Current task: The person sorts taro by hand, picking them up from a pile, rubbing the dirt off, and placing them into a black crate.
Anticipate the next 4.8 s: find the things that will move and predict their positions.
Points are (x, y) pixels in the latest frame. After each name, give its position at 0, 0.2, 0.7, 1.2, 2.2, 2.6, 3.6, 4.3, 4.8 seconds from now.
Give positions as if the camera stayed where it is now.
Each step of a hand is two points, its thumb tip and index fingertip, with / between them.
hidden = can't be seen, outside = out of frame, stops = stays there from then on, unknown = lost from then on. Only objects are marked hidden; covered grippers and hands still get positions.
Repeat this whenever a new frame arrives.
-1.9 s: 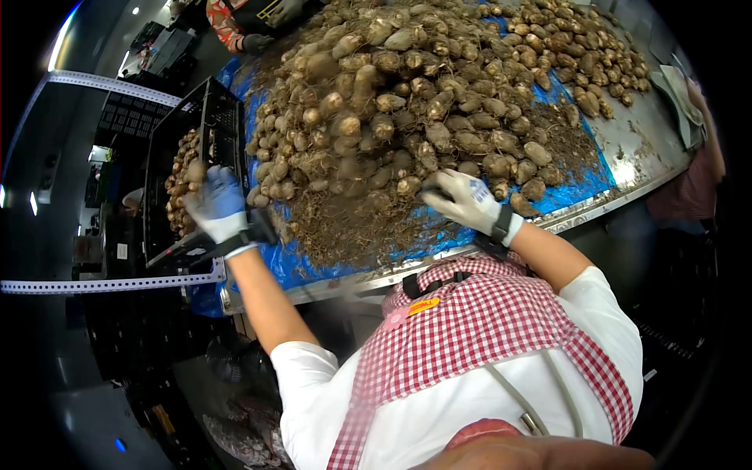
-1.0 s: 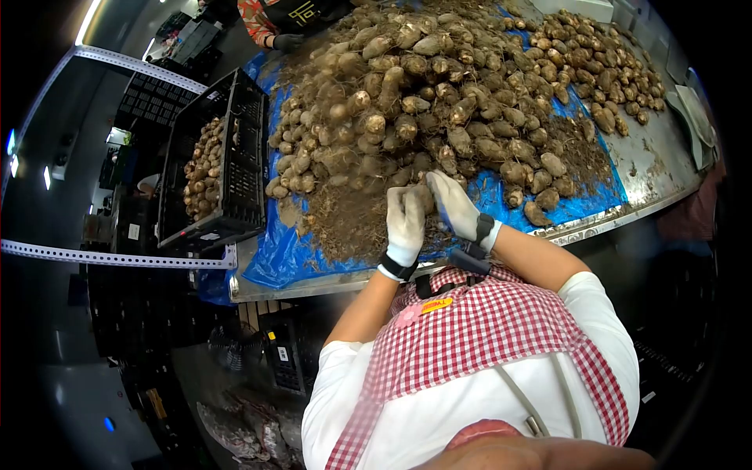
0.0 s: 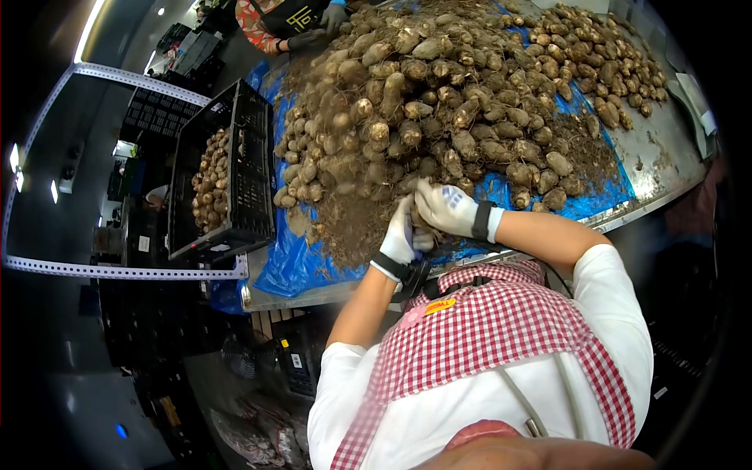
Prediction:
round taro with pale tip: (421, 223) (418, 222) (410, 220) (420, 223) (426, 217) (422, 221) (418, 213) (429, 212) (432, 211)
left hand: (407, 195)/(425, 209) (420, 203)/(420, 201) (388, 197)/(420, 201) (402, 212)/(415, 196) (406, 205)/(420, 198) (437, 231)/(416, 202) (423, 223)/(420, 190) (440, 226)/(416, 180) (440, 227)/(415, 180)
right hand: (418, 202)/(422, 196) (419, 198)/(414, 193) (412, 212)/(404, 188) (420, 203)/(424, 201) (428, 213)/(420, 195) (426, 196)/(430, 197) (441, 204)/(445, 206) (440, 204)/(437, 190) (444, 181)/(438, 175)

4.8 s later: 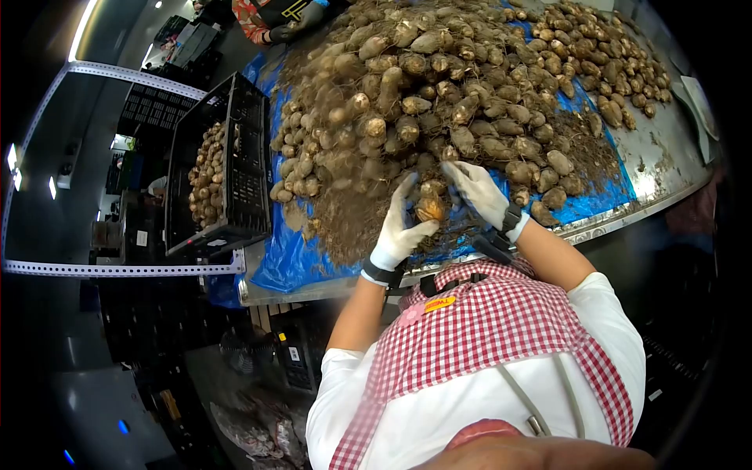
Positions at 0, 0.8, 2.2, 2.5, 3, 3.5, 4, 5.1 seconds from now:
round taro with pale tip: (429, 209) (425, 209) (426, 207) (420, 207) (414, 201) (427, 215) (427, 208) (426, 215)
left hand: (437, 226)/(412, 177) (431, 223)/(409, 183) (417, 209)/(424, 188) (398, 204)/(420, 185) (390, 193)/(428, 182) (408, 190)/(432, 180) (414, 187)/(433, 186) (413, 190)/(441, 205)
right hand: (441, 179)/(436, 173) (442, 180)/(444, 187) (439, 200)/(440, 192) (439, 189)/(451, 189) (455, 181)/(458, 172) (442, 199)/(446, 199) (440, 222)/(450, 210) (443, 216)/(447, 206)

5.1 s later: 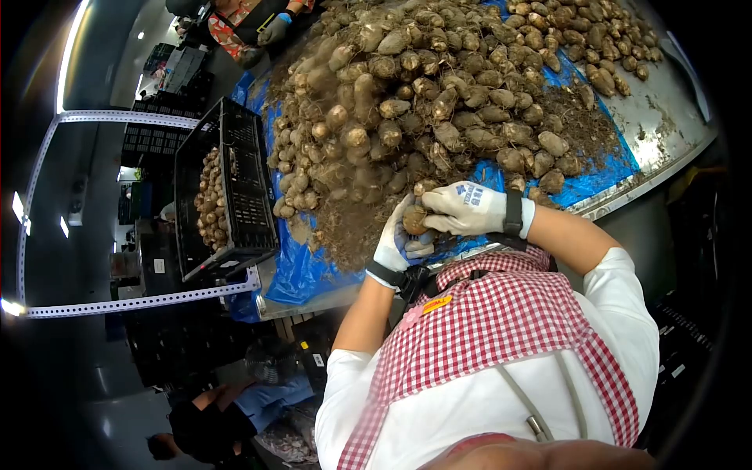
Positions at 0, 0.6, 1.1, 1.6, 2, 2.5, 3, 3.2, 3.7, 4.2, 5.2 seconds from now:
round taro with pale tip: (415, 220) (424, 199) (474, 201) hidden hidden hidden hidden hidden hidden hidden hidden
knobby hairy taro: hidden hidden hidden (505, 161) (445, 197) (416, 202) (405, 199) (409, 205) (399, 204) (401, 214) (394, 222)
left hand: (401, 195)/(429, 208) (400, 193)/(418, 191) (454, 203)/(449, 187) (459, 184)/(464, 181) (433, 181)/(440, 181) (402, 188)/(419, 191) (380, 193)/(402, 190) (380, 201)/(401, 194) (376, 200)/(397, 198) (384, 201)/(407, 202) (374, 203)/(412, 196)
right hand: (430, 220)/(434, 209) (430, 209)/(448, 203) (473, 207)/(466, 182) (506, 177)/(513, 150) (443, 210)/(448, 185) (421, 198)/(419, 186) (410, 183)/(408, 181) (411, 211)/(420, 208) (415, 216)/(430, 209) (409, 223)/(416, 221) (420, 213)/(416, 192)

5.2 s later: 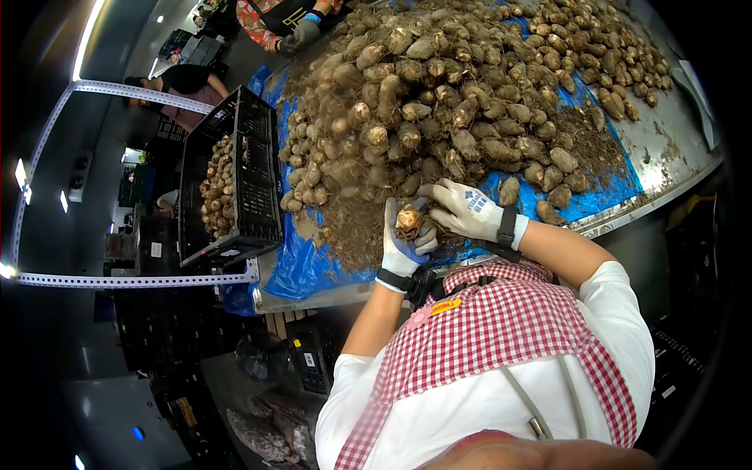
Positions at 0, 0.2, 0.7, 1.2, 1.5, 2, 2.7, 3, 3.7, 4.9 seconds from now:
knobby hairy taro: (408, 221) (420, 215) (411, 207) (406, 203) (414, 204) (421, 211) (404, 200) (421, 204) stops
left hand: (390, 201)/(427, 198) (398, 199)/(430, 195) (393, 207)/(407, 195) (400, 211)/(400, 195) (404, 208)/(411, 194) (401, 205)/(424, 193) (393, 193)/(403, 180) (417, 198)/(422, 185) (414, 192)/(420, 187) (401, 191)/(426, 188)
right hand: (434, 214)/(432, 194) (421, 231)/(430, 211) (426, 243)/(437, 229) (436, 244)/(442, 232) (429, 226)/(439, 213) (432, 223)/(439, 215) (452, 236)/(456, 229) (437, 216)/(440, 191) (441, 237)/(450, 228) (445, 213)/(459, 203)

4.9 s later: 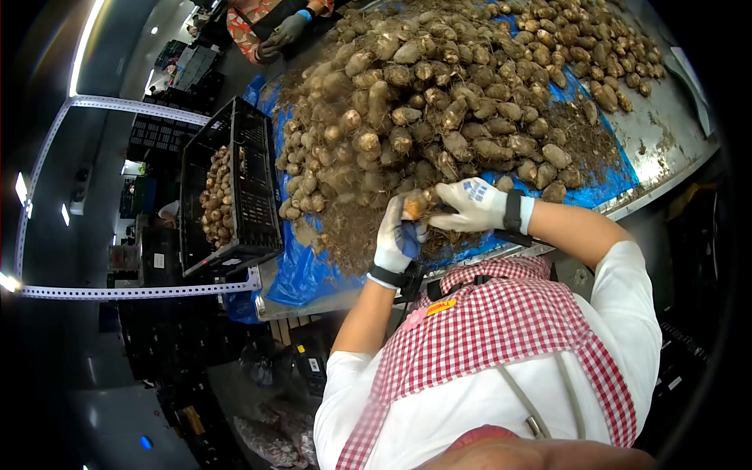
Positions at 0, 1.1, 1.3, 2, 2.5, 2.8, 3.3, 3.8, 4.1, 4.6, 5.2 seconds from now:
elongated brown taro: (504, 186) (504, 186) (504, 186) (504, 186) (483, 195) (444, 204) hidden hidden hidden hidden (429, 203)
left hand: (393, 195)/(419, 191) (413, 194)/(436, 206) (405, 194)/(430, 207) (459, 178)/(467, 178) (469, 184)/(481, 179) (427, 191)/(442, 194) (423, 186)/(425, 189) (436, 217)/(430, 219) (432, 203)/(447, 215) (428, 202)/(432, 200) (406, 197)/(436, 201)
right hand: (438, 215)/(451, 205) (439, 223)/(449, 219) (469, 213)/(453, 197) (562, 80)/(551, 80) (490, 206)/(500, 179) (444, 211)/(442, 199) (437, 182)/(434, 183) (427, 206)/(443, 234) (440, 205)/(440, 202) (447, 196)/(442, 202) (448, 207)/(447, 186)

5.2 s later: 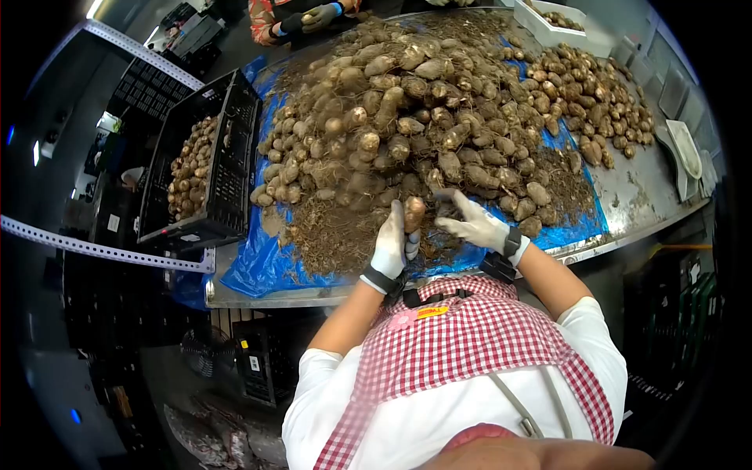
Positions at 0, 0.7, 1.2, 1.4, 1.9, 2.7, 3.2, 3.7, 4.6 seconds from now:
elongated brown taro: (414, 214) (427, 213) (430, 234) (431, 237) (425, 228) (431, 234) (432, 225) (415, 209) (419, 212)
left hand: (398, 202)/(424, 212) (409, 204)/(423, 194) (434, 251)/(425, 209) (437, 255)/(429, 215) (435, 246)/(415, 213) (424, 228)/(423, 218) (423, 208)/(418, 220) (392, 204)/(406, 206) (406, 213)/(415, 205)
right hand: (438, 219)/(438, 200) (433, 245)/(436, 241) (436, 231)/(434, 230) (438, 251)/(442, 245) (428, 241)/(431, 236) (431, 252)/(432, 236) (439, 236)/(453, 219) (439, 229)/(445, 233) (430, 211)/(431, 220)

